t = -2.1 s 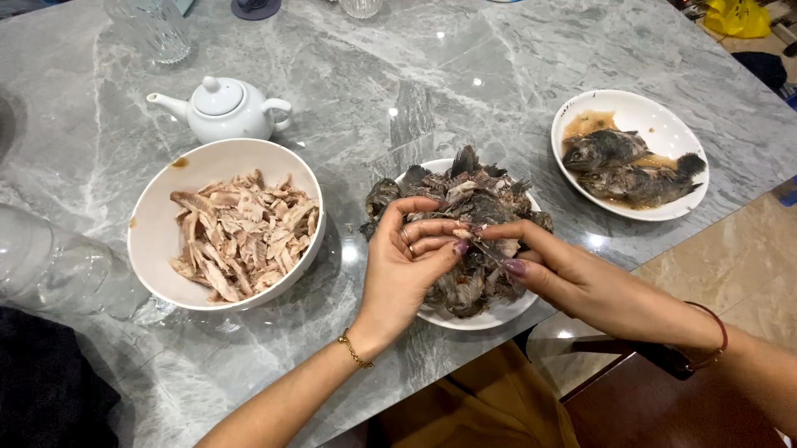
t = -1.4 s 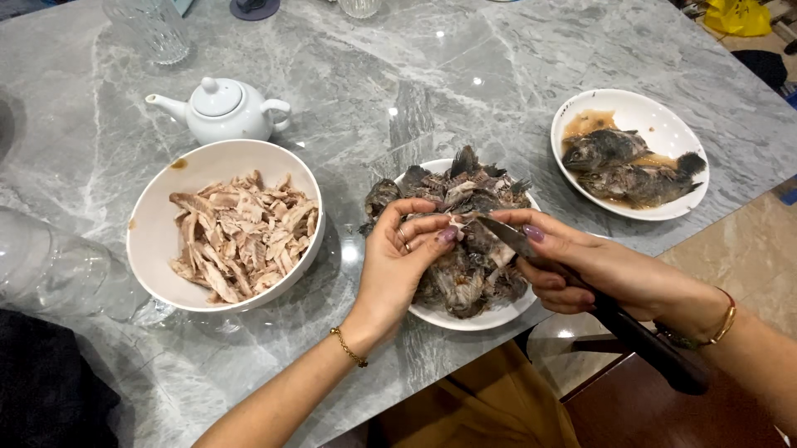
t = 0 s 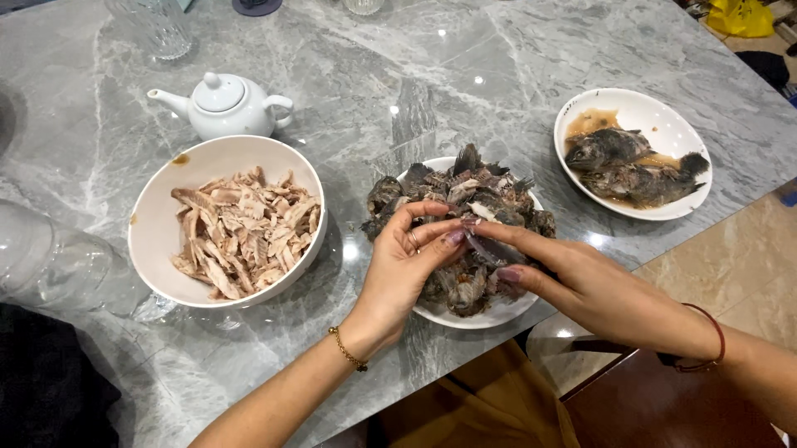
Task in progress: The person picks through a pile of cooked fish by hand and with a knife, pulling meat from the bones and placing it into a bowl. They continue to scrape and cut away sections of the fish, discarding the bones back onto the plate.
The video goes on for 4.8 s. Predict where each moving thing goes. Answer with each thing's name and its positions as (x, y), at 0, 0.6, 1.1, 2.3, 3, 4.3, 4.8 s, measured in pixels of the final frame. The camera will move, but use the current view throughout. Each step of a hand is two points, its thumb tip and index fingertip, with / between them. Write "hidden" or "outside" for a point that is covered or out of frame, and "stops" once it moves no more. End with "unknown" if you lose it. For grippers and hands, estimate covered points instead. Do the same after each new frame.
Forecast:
black-handled kitchen knife: (575, 299) (577, 312) (597, 311) (591, 303) (594, 313) (587, 299) (594, 299)
left hand: (452, 236)/(446, 210) (458, 246)/(449, 212) (442, 229)/(436, 207) (269, 189)/(249, 154) (363, 234)/(358, 222) (341, 254)/(334, 252) (343, 242)/(334, 238)
right hand: (505, 275)/(477, 229) (529, 252)/(481, 224) (540, 242)/(498, 220) (530, 248)/(505, 230) (534, 262)/(507, 238) (544, 249)/(514, 232) (550, 254)/(521, 235)

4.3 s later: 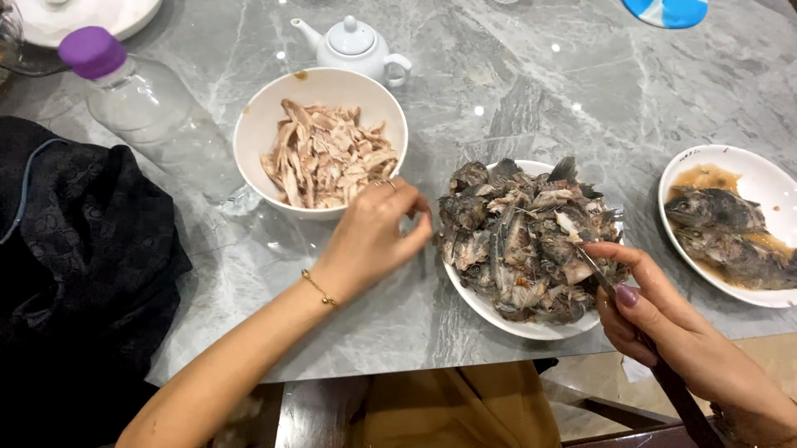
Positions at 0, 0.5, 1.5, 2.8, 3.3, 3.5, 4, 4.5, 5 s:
black-handled kitchen knife: (650, 355) (658, 357) (653, 362) (662, 363) (683, 378) (690, 391) (688, 389) (697, 360) (675, 371)
left hand: (423, 218)/(417, 214) (423, 211)/(417, 205) (403, 241)/(394, 236) (432, 228)/(428, 224) (518, 244)/(522, 228) (534, 242)/(537, 234) (527, 281)/(536, 236) (529, 255)/(541, 210) (545, 259)/(567, 237)
right hand: (621, 288)/(592, 263) (627, 295)/(599, 267) (622, 300)/(595, 272) (632, 311)/(603, 275) (646, 312)/(618, 275) (632, 334)/(615, 270) (610, 335)/(622, 258) (619, 298)/(606, 243) (601, 319)/(604, 252)

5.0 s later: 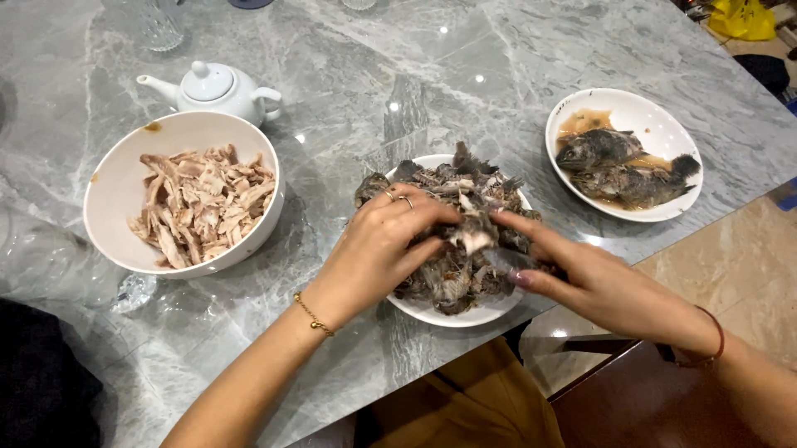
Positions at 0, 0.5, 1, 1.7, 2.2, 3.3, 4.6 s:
black-handled kitchen knife: (583, 305) (582, 311) (579, 311) (574, 294) (596, 263) (596, 310) (596, 280)
headless dark-skinned cooked fish piece: (463, 221) (465, 229) (465, 231) (461, 212) (468, 199) (436, 162) (409, 143)
left hand: (443, 245)/(454, 219) (428, 227)/(440, 204) (458, 217)/(459, 208) (421, 220)/(429, 207) (449, 225)/(458, 176) (417, 167)/(419, 136) (371, 149)/(373, 127)
right hand: (511, 281)/(498, 218) (510, 290)/(492, 224) (501, 288)/(488, 219) (505, 268)/(484, 209) (535, 227)/(507, 185) (513, 324)/(493, 260) (520, 292)/(483, 257)

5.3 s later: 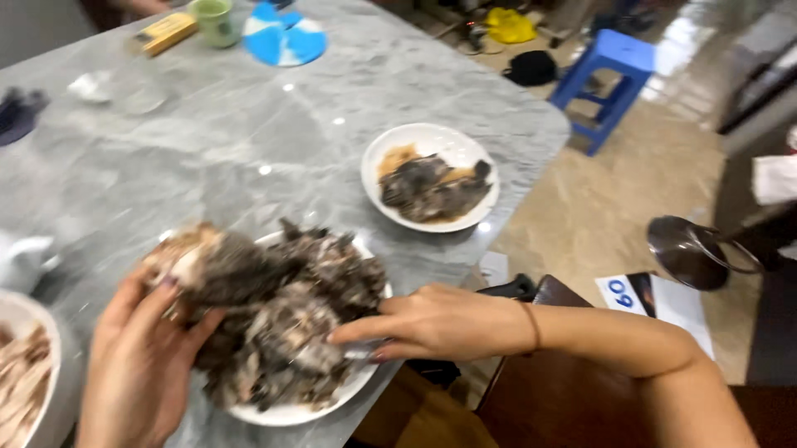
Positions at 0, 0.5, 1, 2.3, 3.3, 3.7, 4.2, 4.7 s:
black-handled kitchen knife: (430, 324) (434, 317) (437, 308) (426, 265) (428, 318) (425, 328) (428, 345) (395, 340)
headless dark-skinned cooked fish piece: (222, 268) (231, 277) (234, 283) (213, 256) (159, 254) (192, 251) (211, 251) (272, 271)
left hand: (166, 286)/(172, 253) (177, 293)/(186, 263) (174, 298)/(179, 262) (151, 278)/(155, 242) (90, 297)/(103, 258) (139, 286)/(142, 253) (181, 286)/(185, 247) (260, 298)/(264, 256)
right hand: (381, 359)/(334, 331) (383, 361)/(335, 333) (380, 348)/(331, 319) (363, 299)/(312, 257) (365, 342)/(319, 311) (371, 358)/(327, 326) (375, 357)/(333, 300) (332, 333)/(300, 252)

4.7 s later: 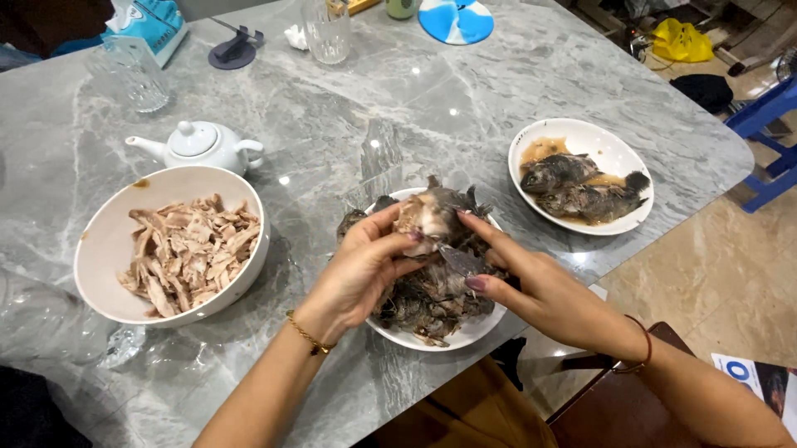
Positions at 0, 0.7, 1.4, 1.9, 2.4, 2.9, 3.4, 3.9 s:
headless dark-skinned cooked fish piece: (433, 214) (435, 218) (435, 221) (436, 220) (439, 220) (441, 230) stops
left hand: (417, 234)/(423, 202) (426, 246)/(417, 207) (429, 243)/(420, 207) (432, 241)/(421, 208) (430, 248)/(422, 207) (436, 252)/(428, 204) stops
right hand: (475, 283)/(462, 205) (468, 278)/(463, 208) (478, 269)/(459, 215) (478, 268)/(460, 214) (474, 278)/(464, 210) (481, 267)/(464, 215) (479, 271)/(459, 223) (486, 269)/(461, 227)

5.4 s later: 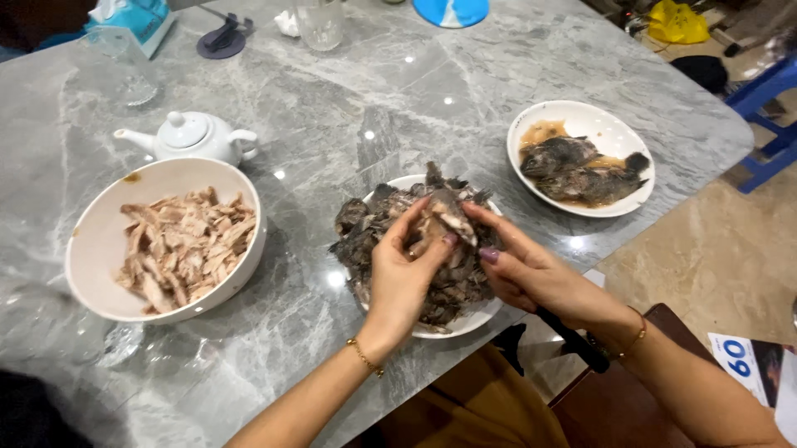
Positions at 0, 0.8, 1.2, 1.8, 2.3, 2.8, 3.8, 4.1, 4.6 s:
black-handled kitchen knife: (533, 306) (548, 301) (531, 304) (533, 308) (523, 311) (522, 311) (518, 314) (525, 317) (513, 326)
left hand: (447, 239)/(429, 199) (446, 237)/(432, 198) (432, 243)/(418, 199) (435, 246)/(416, 200) (433, 247)/(413, 202) (430, 249)/(408, 204) stops
right hand: (486, 260)/(466, 212) (492, 256)/(475, 201) (481, 265)/(464, 209) (474, 266)/(464, 205) (470, 264)/(453, 215) (473, 262)/(454, 215) (464, 261)/(451, 218) (470, 253)/(455, 217) (461, 273)/(459, 214)

